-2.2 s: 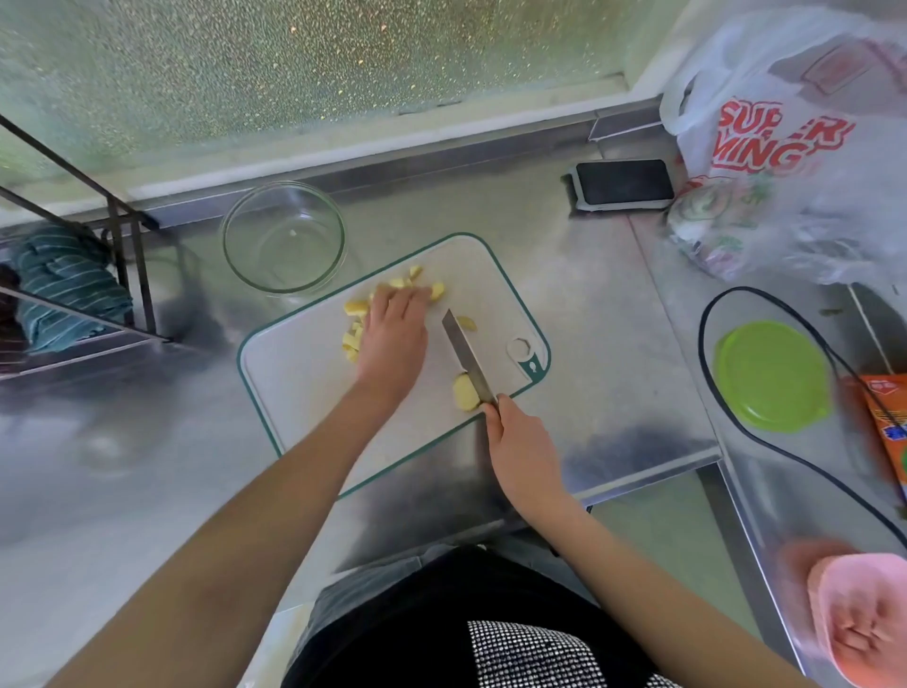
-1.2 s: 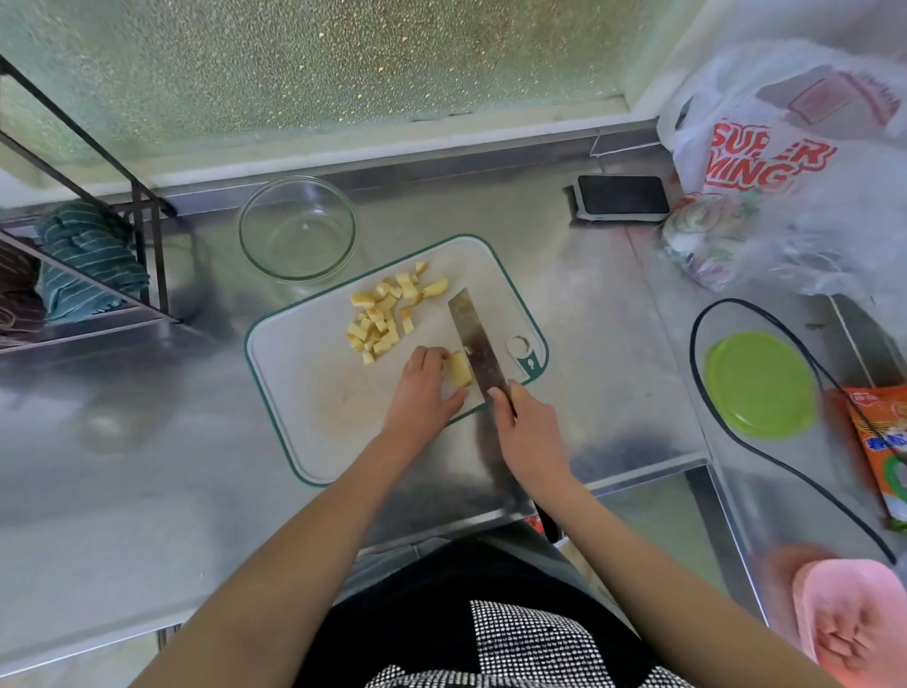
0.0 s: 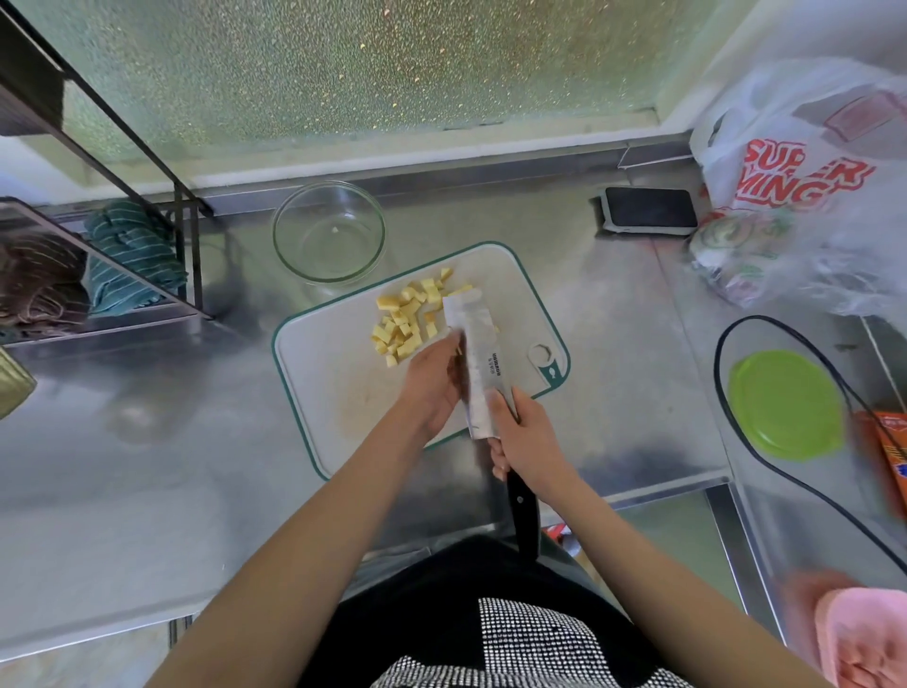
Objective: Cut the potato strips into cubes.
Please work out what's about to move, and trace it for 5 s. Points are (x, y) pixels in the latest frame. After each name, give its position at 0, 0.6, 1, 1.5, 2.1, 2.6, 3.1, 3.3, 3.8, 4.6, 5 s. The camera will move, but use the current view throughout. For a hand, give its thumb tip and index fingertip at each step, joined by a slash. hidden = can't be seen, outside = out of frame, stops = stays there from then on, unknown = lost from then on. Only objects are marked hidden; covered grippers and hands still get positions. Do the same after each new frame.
cleaver with black handle: (490, 400) (545, 403) (511, 413) (477, 368) (518, 356) (538, 357) (541, 368) (541, 365) (534, 362) (554, 368) (550, 367)
pile of yellow potato cubes: (405, 318) (405, 318) (405, 318) (411, 309) (425, 302) (396, 318) (407, 322) (407, 322) (423, 302) (406, 320) (406, 320)
small bunch of potato strips: (461, 293) (461, 293) (461, 293) (461, 293) (461, 293) (470, 293) (508, 364) (502, 365) (502, 365) (504, 368) (507, 371)
left hand: (459, 334)/(474, 339) (464, 367)/(469, 346) (484, 379)/(482, 348) (407, 371)/(416, 322) (428, 335)/(424, 328) (460, 299)/(464, 293) (503, 370)/(505, 337) (485, 362)/(492, 322) (439, 316)/(426, 303) (491, 350)/(498, 346) (508, 388)/(509, 360)
right hand: (490, 392)/(492, 412) (548, 396)/(548, 427) (504, 403)/(492, 424) (479, 376)/(478, 402) (520, 362)/(516, 387) (542, 363)/(539, 395) (547, 374)/(544, 402) (548, 371)/(548, 400) (539, 366)/(538, 394) (558, 373)/(555, 402) (554, 371)/(549, 393)

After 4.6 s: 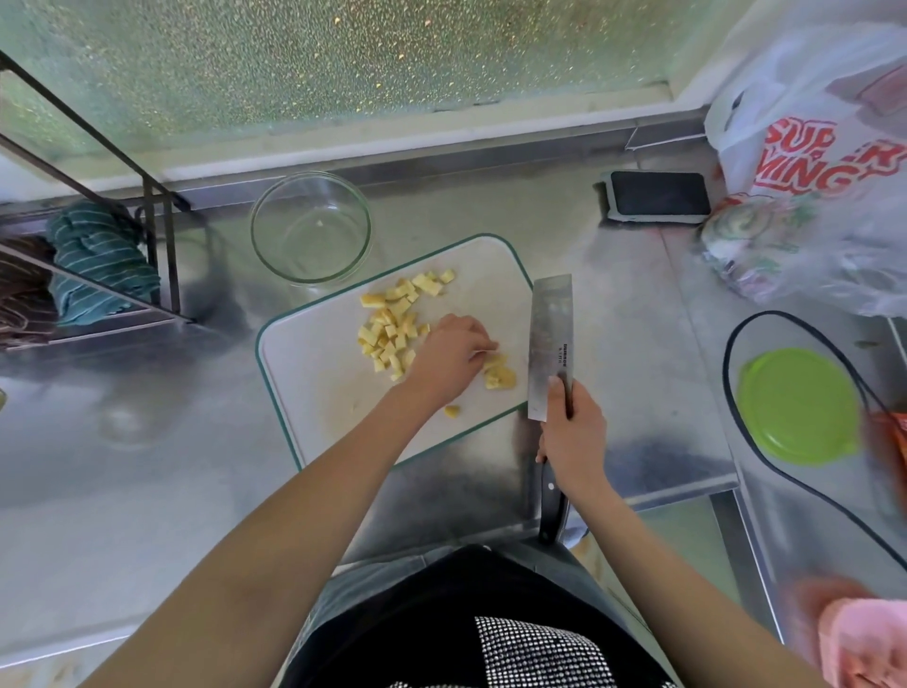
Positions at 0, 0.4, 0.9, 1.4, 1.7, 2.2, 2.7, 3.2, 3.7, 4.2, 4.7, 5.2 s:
cleaver with black handle: (550, 374) (545, 374) (536, 365) (513, 357) (511, 359) (507, 354) (497, 362) (523, 355) (522, 356) (498, 351) (555, 346) (519, 356)
left hand: (485, 352)/(493, 347) (503, 392)/(504, 362) (492, 378)/(491, 359) (494, 376)/(488, 375) (490, 371)/(492, 363) (477, 381)/(472, 360) (476, 386)/(478, 379) (470, 375)/(470, 362) (482, 326)/(493, 322) (446, 303)/(492, 314) (414, 338)/(419, 319) (413, 378)/(350, 334)
right hand: (554, 380)/(551, 410) (550, 378)/(544, 402) (538, 367)/(526, 390) (515, 368)/(511, 388) (508, 372)/(509, 393) (509, 366)/(509, 389) (500, 372)/(503, 391) (527, 353)/(535, 387) (523, 342)/(511, 366) (503, 334)/(495, 366) (560, 343)/(566, 378) (522, 363)/(519, 385)

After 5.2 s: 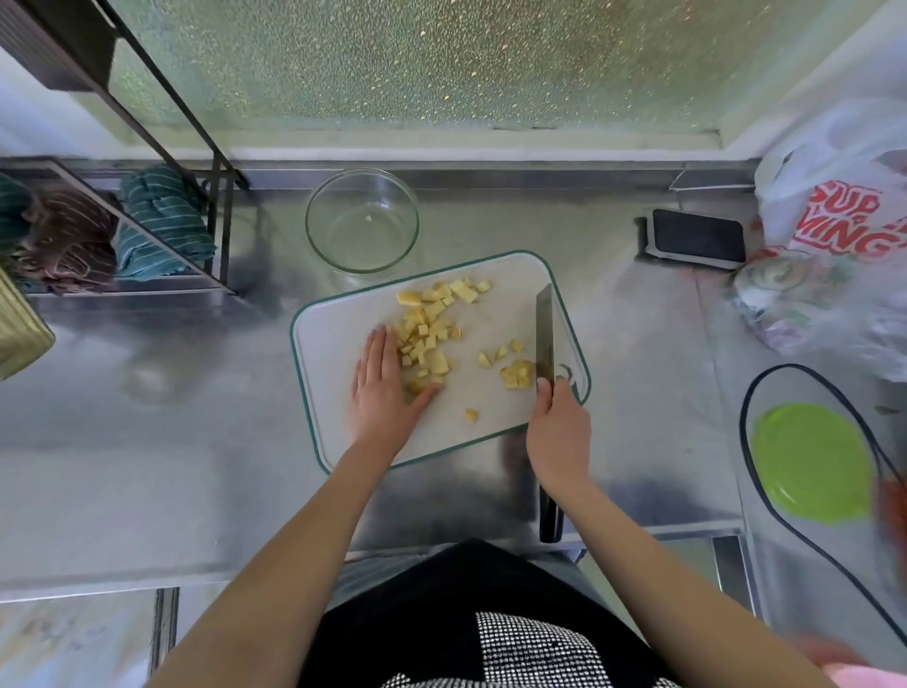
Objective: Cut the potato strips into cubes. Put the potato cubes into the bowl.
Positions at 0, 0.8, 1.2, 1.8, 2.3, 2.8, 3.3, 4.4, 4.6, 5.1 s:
cleaver with black handle: (546, 372) (514, 311) (487, 333) (527, 359) (487, 370) (475, 369) (478, 378) (450, 314) (409, 270) (386, 281)
pile of yellow potato cubes: (429, 332) (436, 330) (444, 330) (432, 336) (441, 332) (446, 321) (451, 318) (432, 251) (386, 199) (382, 218)
left hand: (438, 379)/(383, 327) (409, 324)/(385, 286) (438, 327)/(419, 284) (407, 354)/(384, 314) (435, 343)/(399, 307) (469, 351)/(446, 310) (464, 345)/(452, 330) (420, 270)/(424, 268) (376, 222)/(375, 225) (371, 211)/(360, 207)
right hand: (547, 379)/(541, 400) (514, 317)/(516, 339) (491, 338)/(504, 348) (543, 348)/(536, 388) (494, 358)/(482, 399) (478, 368)/(464, 396) (485, 377)/(468, 404) (459, 316)/(442, 347) (419, 254)/(407, 298) (402, 252)/(401, 285)

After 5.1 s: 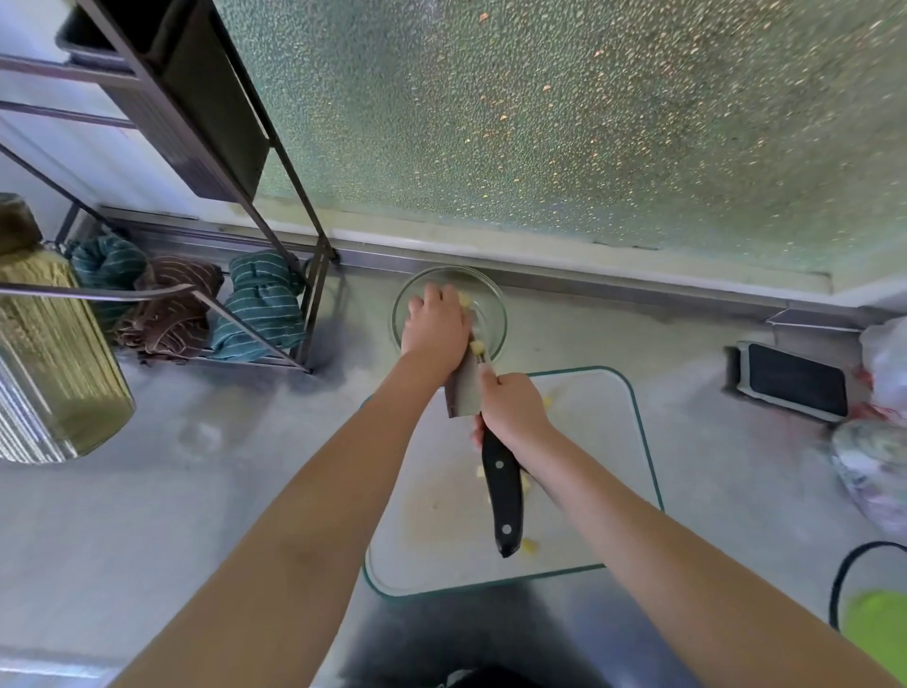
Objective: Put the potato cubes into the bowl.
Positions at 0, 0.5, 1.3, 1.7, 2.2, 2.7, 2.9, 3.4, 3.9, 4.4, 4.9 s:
cleaver with black handle: (468, 393) (485, 394) (567, 414) (610, 427) (569, 473) (591, 494) (548, 514) (534, 511) (544, 458) (482, 359) (489, 344)
pile of yellow potato cubes: (466, 315) (456, 321) (438, 325) stops
left hand: (457, 308)/(445, 299) (507, 349)/(475, 284) (467, 413)/(454, 398) (519, 499)/(464, 415) (530, 437)/(496, 371) (519, 462)/(519, 423) (523, 462)/(517, 417) (537, 461)/(528, 421) (539, 396)/(539, 365) (476, 289)/(473, 285) (466, 281)/(443, 273)
right hand: (488, 364)/(484, 402) (501, 364)/(492, 400) (589, 402)/(588, 440) (626, 424)/(641, 451) (591, 483)/(608, 504) (605, 498)/(592, 528) (564, 514)/(555, 541) (538, 511)/(517, 520) (550, 450)/(534, 489) (495, 339)/(484, 379) (507, 339)/(505, 378)

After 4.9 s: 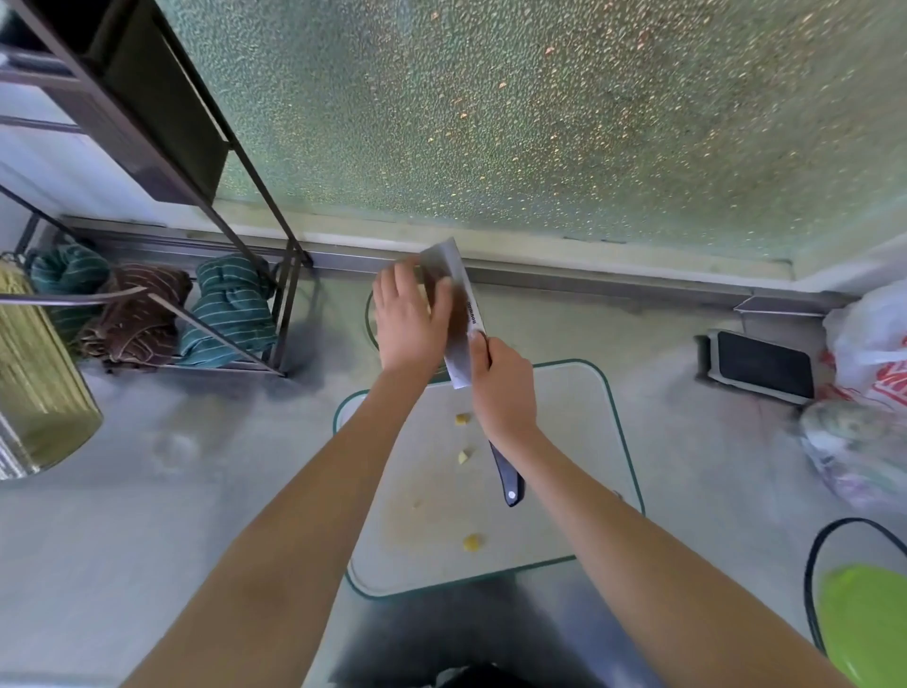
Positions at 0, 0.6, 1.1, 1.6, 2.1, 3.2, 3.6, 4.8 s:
cleaver with black handle: (462, 340) (513, 362) (553, 454) (510, 452) (541, 460) (503, 538) (464, 545) (489, 385)
left hand: (437, 279)/(415, 271) (403, 388)/(408, 355) (442, 525)/(424, 499) (398, 536)/(381, 522) (455, 569)/(421, 519) (455, 508)/(443, 463) (470, 537)/(463, 476) (424, 367)/(436, 320)
right hand: (480, 334)/(479, 373) (532, 355)/(529, 396) (564, 467)/(582, 472) (528, 480)/(543, 472) (557, 461)/(567, 494) (522, 542)/(512, 577) (467, 555)/(444, 574) (507, 378)/(496, 426)

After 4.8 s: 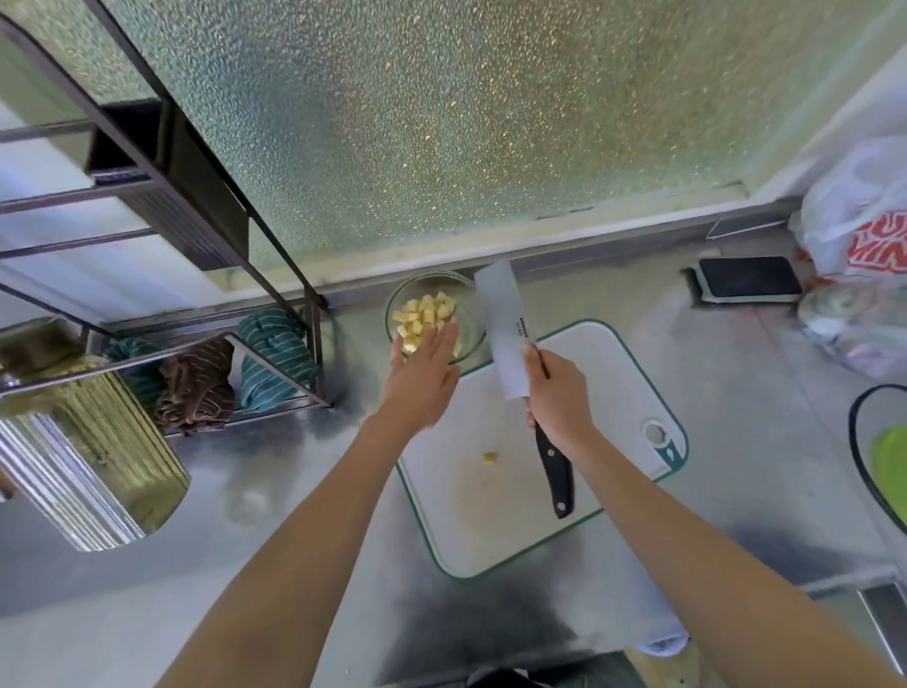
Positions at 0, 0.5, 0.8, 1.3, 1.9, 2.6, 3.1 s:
cleaver with black handle: (513, 357) (587, 471) (564, 488) (533, 458) (535, 437) (539, 436) (551, 458)
left hand: (451, 361)/(449, 318) (496, 467)/(475, 444) (482, 462)/(473, 467) (449, 319)/(440, 311) (436, 367)/(442, 356) (468, 484)/(427, 444) (470, 487)/(415, 437)
right hand: (527, 344)/(530, 389) (604, 462)/(610, 512) (583, 477)/(594, 527) (554, 450)/(563, 495) (550, 423)/(554, 466) (552, 422)/(575, 408) (633, 442)/(649, 407)

